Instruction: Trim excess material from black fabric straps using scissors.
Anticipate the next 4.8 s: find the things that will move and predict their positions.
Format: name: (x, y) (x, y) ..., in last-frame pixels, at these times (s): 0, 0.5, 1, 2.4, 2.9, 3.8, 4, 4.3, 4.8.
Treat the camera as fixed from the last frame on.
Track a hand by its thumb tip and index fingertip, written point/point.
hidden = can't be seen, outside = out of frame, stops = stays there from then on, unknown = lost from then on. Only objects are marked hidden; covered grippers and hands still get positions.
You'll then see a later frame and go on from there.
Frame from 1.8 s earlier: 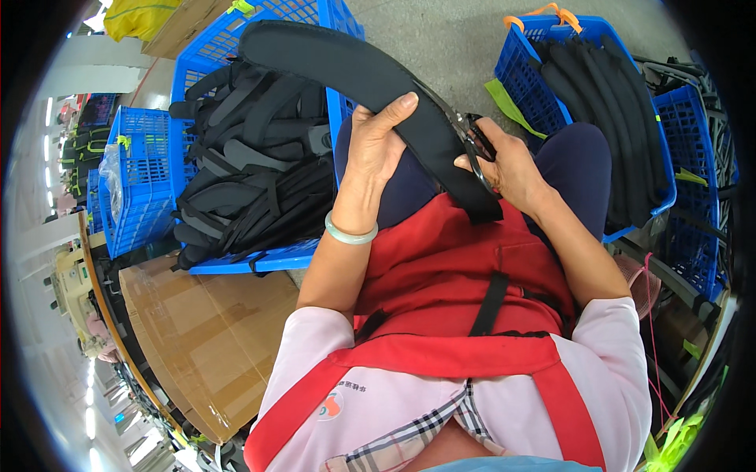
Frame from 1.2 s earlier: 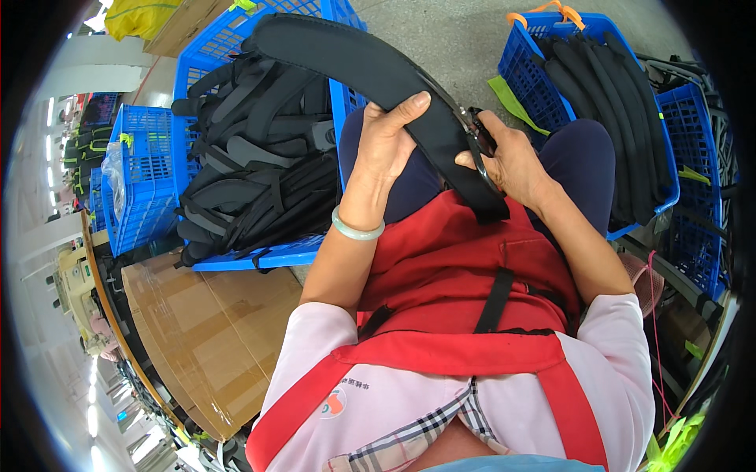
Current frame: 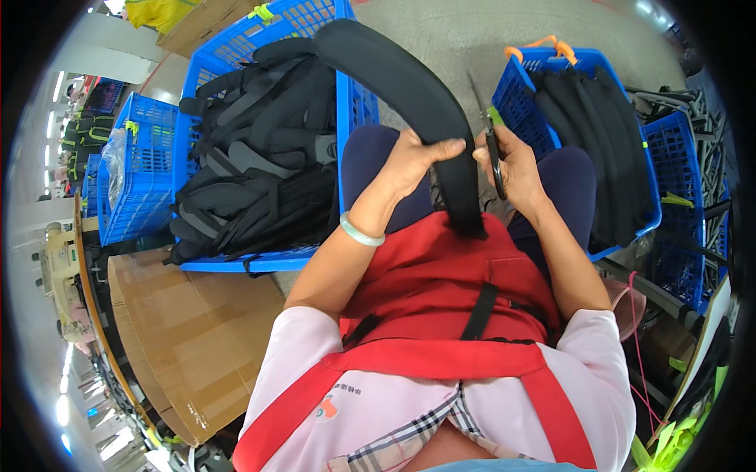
black padded fabric strap: (428, 104) (501, 103) (481, 181) (460, 176) (463, 184) (470, 198) (470, 202) (470, 209) (472, 218)
black-handled scissors: (489, 130) (548, 89) (522, 98) (510, 162) (523, 167) (541, 174) (541, 173) (542, 171) (546, 168)
left hand: (462, 145)/(461, 130) (489, 133)/(482, 106) (495, 168)/(494, 160) (467, 142)/(470, 130) (478, 151)/(481, 139) (488, 177)/(495, 159) (491, 182)/(499, 163) (493, 194)/(504, 177) (497, 209)/(510, 193)
right hand: (467, 153)/(480, 149) (506, 102)/(525, 100) (491, 130)/(498, 120) (499, 205)/(523, 180) (517, 210)/(539, 186) (536, 215)/(561, 187) (539, 213)/(559, 182) (546, 210)/(563, 173) (554, 199)/(570, 161)

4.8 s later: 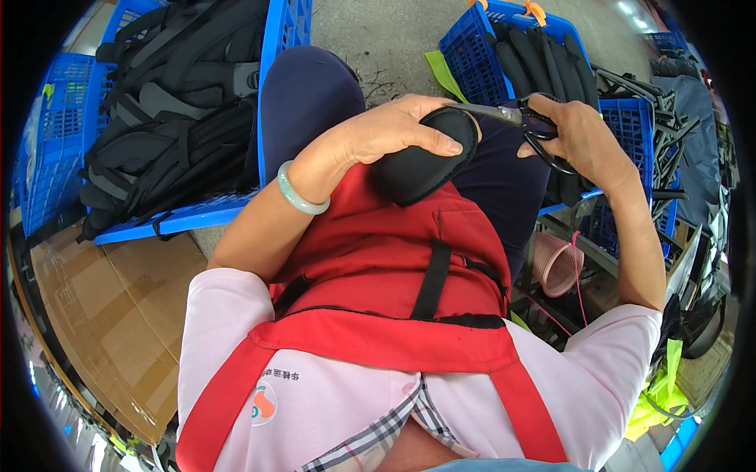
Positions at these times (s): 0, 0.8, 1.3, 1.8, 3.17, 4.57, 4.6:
black padded fabric strap: (425, 160) outside (328, 9) (331, 9) (353, 6) (364, 15) (363, 15)
black-handled scissors: (516, 117) (603, 86) (458, 70) (449, 103) (463, 119) stops
left hand: (459, 152)/(472, 136) (465, 104)/(471, 103) (399, 53)/(390, 30) (392, 56)/(386, 27) (413, 90)/(410, 62) (416, 101)/(417, 74) (416, 101)/(417, 74)
right hand: (523, 151)/(544, 115) (545, 64)/(540, 61) (424, 90)/(434, 87) (427, 157)/(448, 128) (448, 166)/(467, 142) (451, 172)/(474, 147) (449, 172)/(474, 148)

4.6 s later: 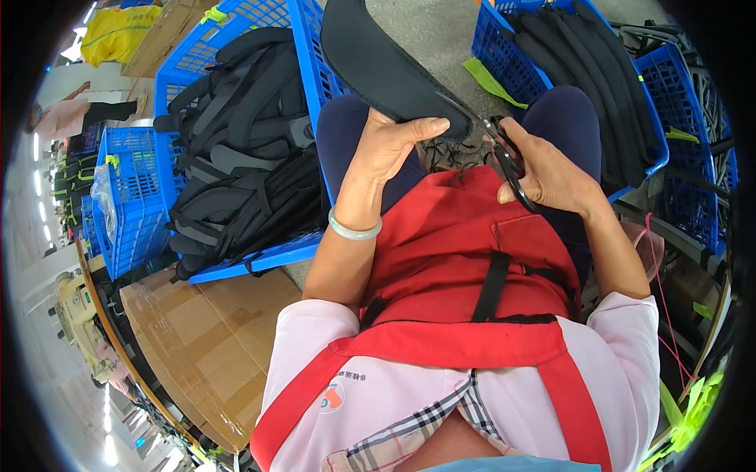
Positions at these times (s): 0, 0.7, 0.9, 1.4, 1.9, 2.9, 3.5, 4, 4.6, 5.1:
black padded fabric strap: (371, 64) (374, 65) (375, 63) (373, 59) (379, 61) (377, 61) (371, 67) (382, 78) (382, 73) (381, 71)
black-handled scissors: (493, 135) (493, 132) (491, 128) (486, 131) (491, 133) (475, 121) (463, 114) (467, 116) (461, 112) (460, 106)
left hand: (443, 126)/(437, 101) (447, 128)/(442, 101) (431, 106)/(425, 85) (432, 105)/(426, 91) (435, 111)/(431, 94) (424, 102)/(418, 88) (412, 93)/(403, 81) (399, 83)/(396, 75) (412, 90)/(405, 76) (418, 91)/(413, 79)
right hand: (491, 184)/(513, 154) (487, 189)/(508, 151) (485, 180)/(510, 151) (480, 187)/(505, 150) (480, 171)/(503, 151) (474, 150)/(488, 134) (468, 144)/(478, 126) (469, 146)/(485, 131) (463, 141)/(477, 124) (457, 132)/(475, 121)

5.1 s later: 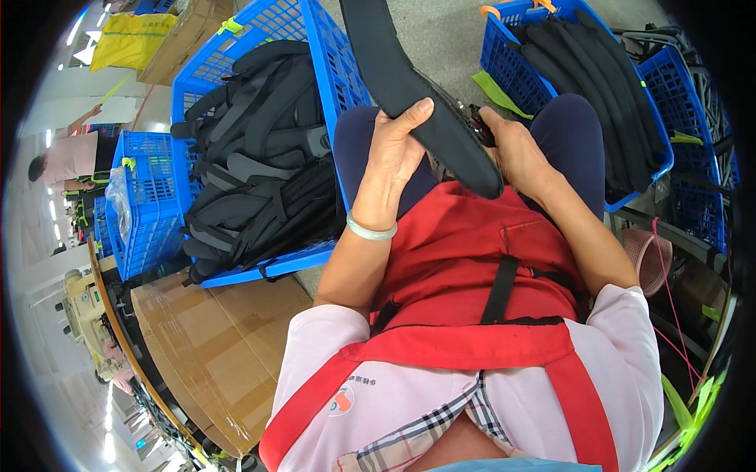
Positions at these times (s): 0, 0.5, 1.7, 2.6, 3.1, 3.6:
black padded fabric strap: (395, 83) (403, 84) (428, 116) (433, 123) stops
black-handled scissors: (469, 116) (490, 119) (492, 133) (476, 127) (476, 125) (470, 124)
right hand: (467, 141)/(483, 130) (474, 133)/(488, 132) (498, 171)/(501, 134) (489, 152)/(491, 132) (483, 153)/(488, 137) (476, 156)/(479, 134)

